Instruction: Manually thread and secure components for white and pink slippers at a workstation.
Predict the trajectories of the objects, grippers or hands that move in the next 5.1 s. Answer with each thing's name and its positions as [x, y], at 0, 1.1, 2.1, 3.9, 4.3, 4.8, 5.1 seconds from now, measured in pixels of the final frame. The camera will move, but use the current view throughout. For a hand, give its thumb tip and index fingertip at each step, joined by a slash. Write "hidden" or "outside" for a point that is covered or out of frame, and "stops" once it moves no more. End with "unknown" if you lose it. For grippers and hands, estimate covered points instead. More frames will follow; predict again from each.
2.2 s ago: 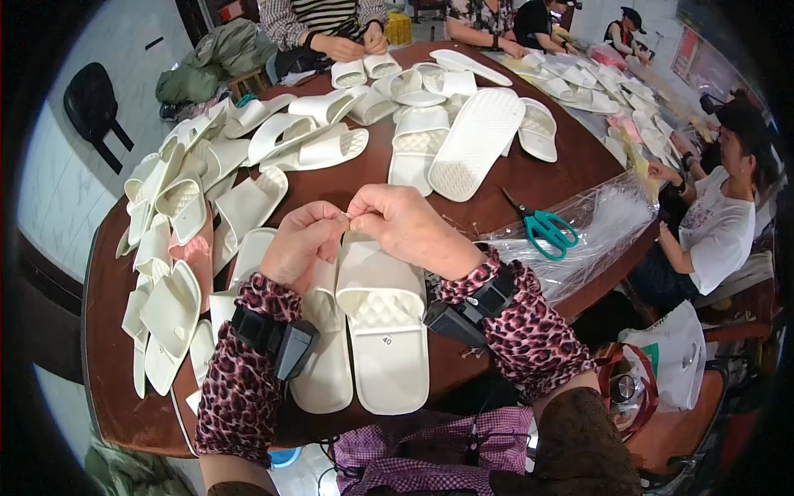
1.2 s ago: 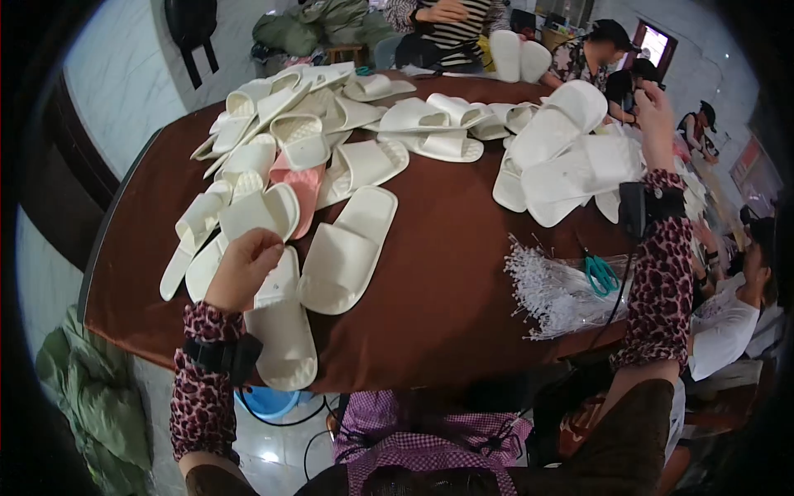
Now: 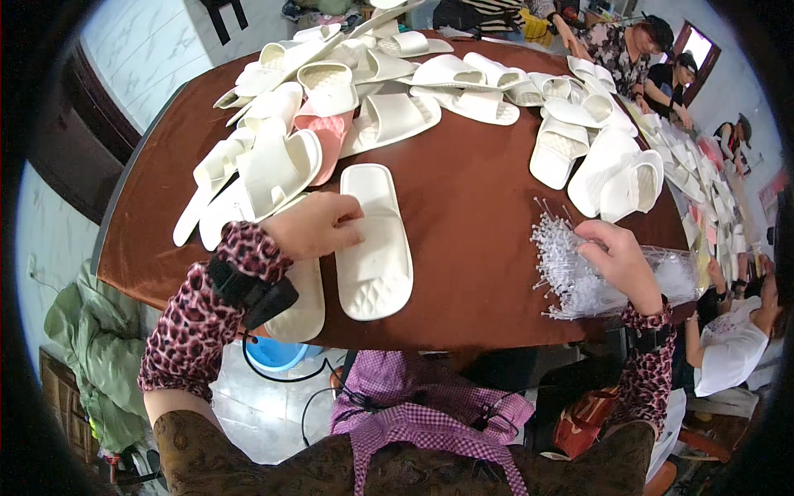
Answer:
white slipper: [373, 242] [428, 202] [416, 240] [416, 240] [416, 240] [415, 227] [412, 225]
white slipper with size 40 sticker: [298, 298] [457, 268] [470, 243] stops
clear plastic loop tie: hidden [535, 196] hidden [445, 361] [438, 357] [439, 258] [523, 183]
left hand: [356, 236]/[353, 222] [394, 222]/[414, 223] [439, 285]/[443, 261] [395, 368]/[403, 354] [412, 362]/[414, 348] [421, 268]/[414, 262] [430, 246]/[422, 244]
right hand: [586, 249]/[583, 234] [541, 208]/[542, 202] [445, 287]/[442, 278] [477, 352]/[475, 342] [477, 336]/[479, 330] [478, 269]/[469, 255] [520, 204]/[517, 203]

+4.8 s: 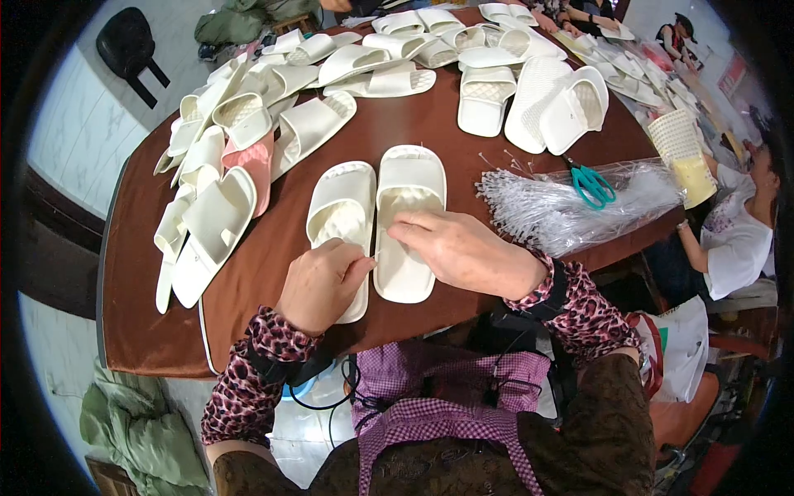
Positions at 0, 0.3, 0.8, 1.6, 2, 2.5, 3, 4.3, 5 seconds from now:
white slipper: [340, 229] [340, 227] [338, 233] [336, 236] [338, 234] [341, 232] [351, 236] [348, 235] [346, 245]
white slipper with size 40 sticker: [409, 217] [409, 217] [409, 217] [409, 217] [409, 217] [409, 217] [409, 239] stops
clear plastic loop tie: [380, 250] [443, 146] [427, 144] [346, 162] [338, 158] [368, 123] [373, 136] [360, 154] [364, 156]
left hand: [366, 265]/[359, 261] [370, 240]/[363, 241] [364, 238]/[363, 229] [372, 251]/[368, 217] [371, 247]/[368, 216] [351, 190]/[350, 161] [369, 160]/[373, 160] [346, 153]/[355, 158] [354, 156]/[359, 158]
right hand: [421, 249]/[407, 237] [446, 168]/[445, 168] [431, 151]/[443, 160] [360, 167]/[361, 170] [349, 168]/[351, 170] [375, 129]/[371, 131] [380, 137]/[378, 138] [372, 157]/[369, 158] [373, 162]/[373, 160]

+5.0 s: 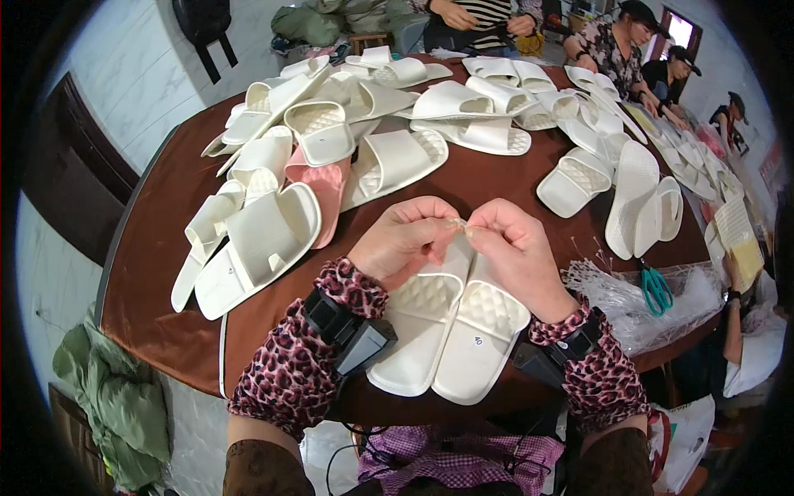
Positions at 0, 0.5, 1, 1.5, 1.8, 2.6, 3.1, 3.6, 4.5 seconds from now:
white slipper: [419, 316] [417, 314] [417, 311] [412, 299] [490, 226] [602, 158] [602, 158] hidden hidden
white slipper with size 40 sticker: [484, 325] [483, 321] [482, 317] [486, 307] [578, 247] hidden hidden hidden hidden
white slipper: [457, 102] [457, 102] [457, 102] [457, 102] [457, 102] [474, 101] [524, 94] [584, 118] hidden
white slipper: [478, 135] [478, 135] [478, 135] [478, 135] [478, 135] [478, 135] [478, 135] [478, 135] [556, 154]
clear plastic loop tie: [462, 223] [468, 227] [470, 225] [466, 182] hidden hidden hidden hidden hidden
left hand: [452, 220]/[456, 223] [457, 225]/[463, 224] [461, 227]/[465, 226] [416, 208]/[428, 197] [366, 223]/[375, 214] [373, 246]/[379, 242] [369, 247]/[376, 244] [368, 246]/[374, 242] [380, 246]/[388, 243]
right hand: [471, 232]/[470, 230] [474, 230]/[474, 231] [476, 226]/[477, 225] [487, 177]/[488, 177] [584, 71]/[585, 79] [429, 119]/[413, 104] [487, 127]/[477, 117] [607, 133]/[588, 111] [559, 147]/[561, 150]

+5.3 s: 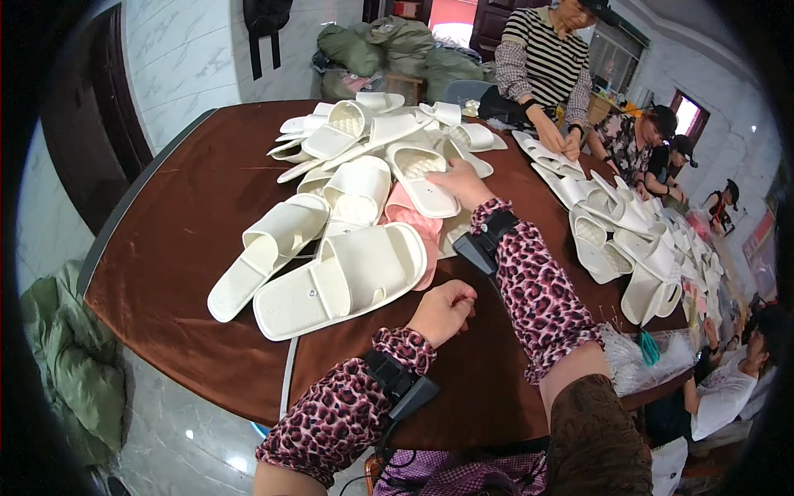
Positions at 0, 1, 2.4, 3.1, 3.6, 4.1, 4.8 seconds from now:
white slipper: hidden hidden [494, 225] [496, 376] [474, 375] stops
teal scissors: [648, 346] [648, 346] [648, 346] [648, 346] [640, 333] [642, 339] [556, 340]
white slippers with size sticker: [423, 179] [598, 226] hidden hidden hidden hidden hidden
clear plastic loop tie: hidden hidden hidden [504, 310] [518, 285] [489, 303] [476, 294]
left hand: [468, 302]/[472, 298] [465, 305]/[466, 300] [453, 319]/[460, 318] [493, 305]/[491, 306] [507, 294]/[513, 294] [471, 319]/[476, 323] [457, 309]/[460, 311]
right hand: [427, 175]/[436, 167] [640, 193]/[643, 190] [545, 176]/[541, 177] [569, 370]/[560, 356] [645, 338]/[649, 328] [651, 342]/[654, 327] [570, 358]/[558, 329]

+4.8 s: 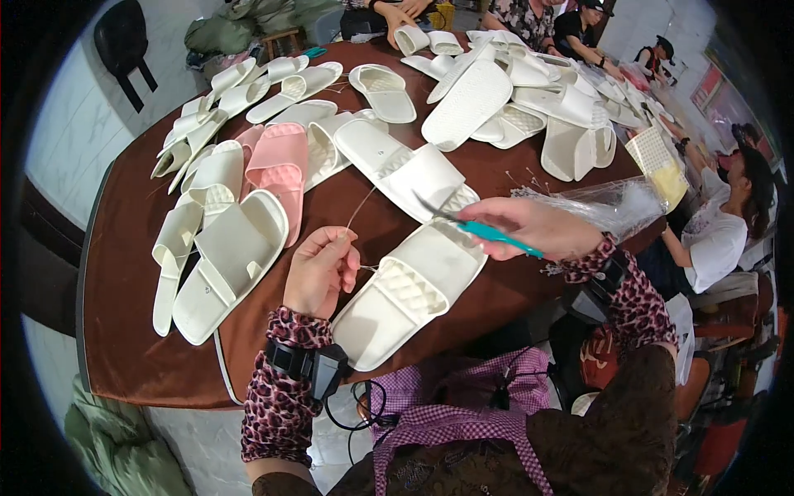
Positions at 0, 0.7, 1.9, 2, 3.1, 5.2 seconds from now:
teal scissors: [478, 228] [409, 222] [504, 182] [501, 183] [546, 178] [546, 178]
clear plastic loop tie: [359, 213] [350, 216] [250, 439] [242, 443] hidden hidden
left hand: [343, 237]/[349, 237] [337, 232]/[345, 233] [177, 412]/[178, 400] [171, 427]/[169, 415] [233, 422]/[230, 419] [305, 438]/[293, 416]
right hand: [485, 247]/[465, 217] [421, 233]/[407, 221] [518, 191]/[513, 168] [516, 190]/[511, 167] [564, 403]/[558, 397] [546, 364]/[537, 360]

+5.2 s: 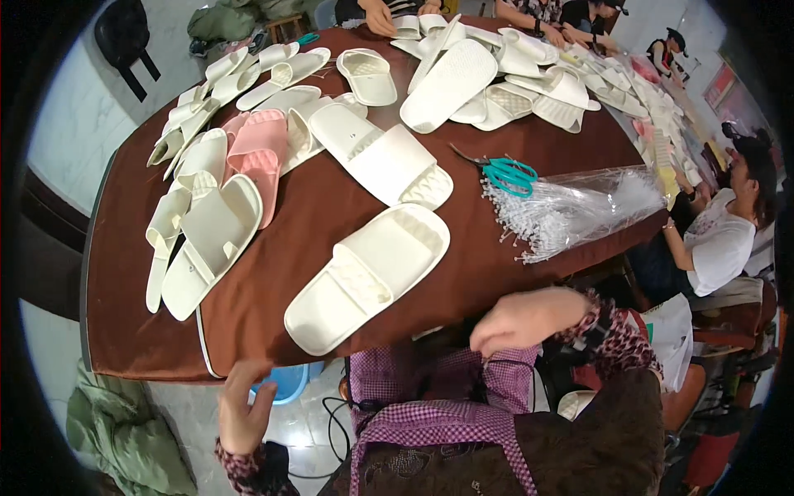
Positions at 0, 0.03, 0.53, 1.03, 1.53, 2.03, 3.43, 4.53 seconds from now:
white slipper: [368, 278] [368, 278] [377, 269] [313, 260] [330, 228] [325, 222] [332, 220] [346, 228]
white slipper with size 41 sticker: [381, 156] [381, 156] [375, 158] [401, 188] [399, 237] [405, 228] stops
teal scissors: [501, 172] [501, 172] [501, 172] [501, 172] [501, 172] [503, 171] [517, 141] [517, 141]
clear plastic loop tie: hidden hidden hidden hidden hidden hidden [496, 243] [382, 300]
left hand: [272, 386]/[265, 367] [280, 379]/[270, 355] [346, 344]/[329, 289] [318, 317]/[291, 276] [344, 294]/[319, 258] [354, 296]/[327, 259] [363, 297]/[331, 261] [324, 311]/[329, 300]
right hand: [490, 351]/[485, 346] [491, 346]/[481, 340] [383, 168]/[372, 146] [468, 198]/[462, 189] [420, 220]/[421, 213] [528, 176]/[525, 166] [512, 246]/[512, 240] [415, 312]/[416, 291]

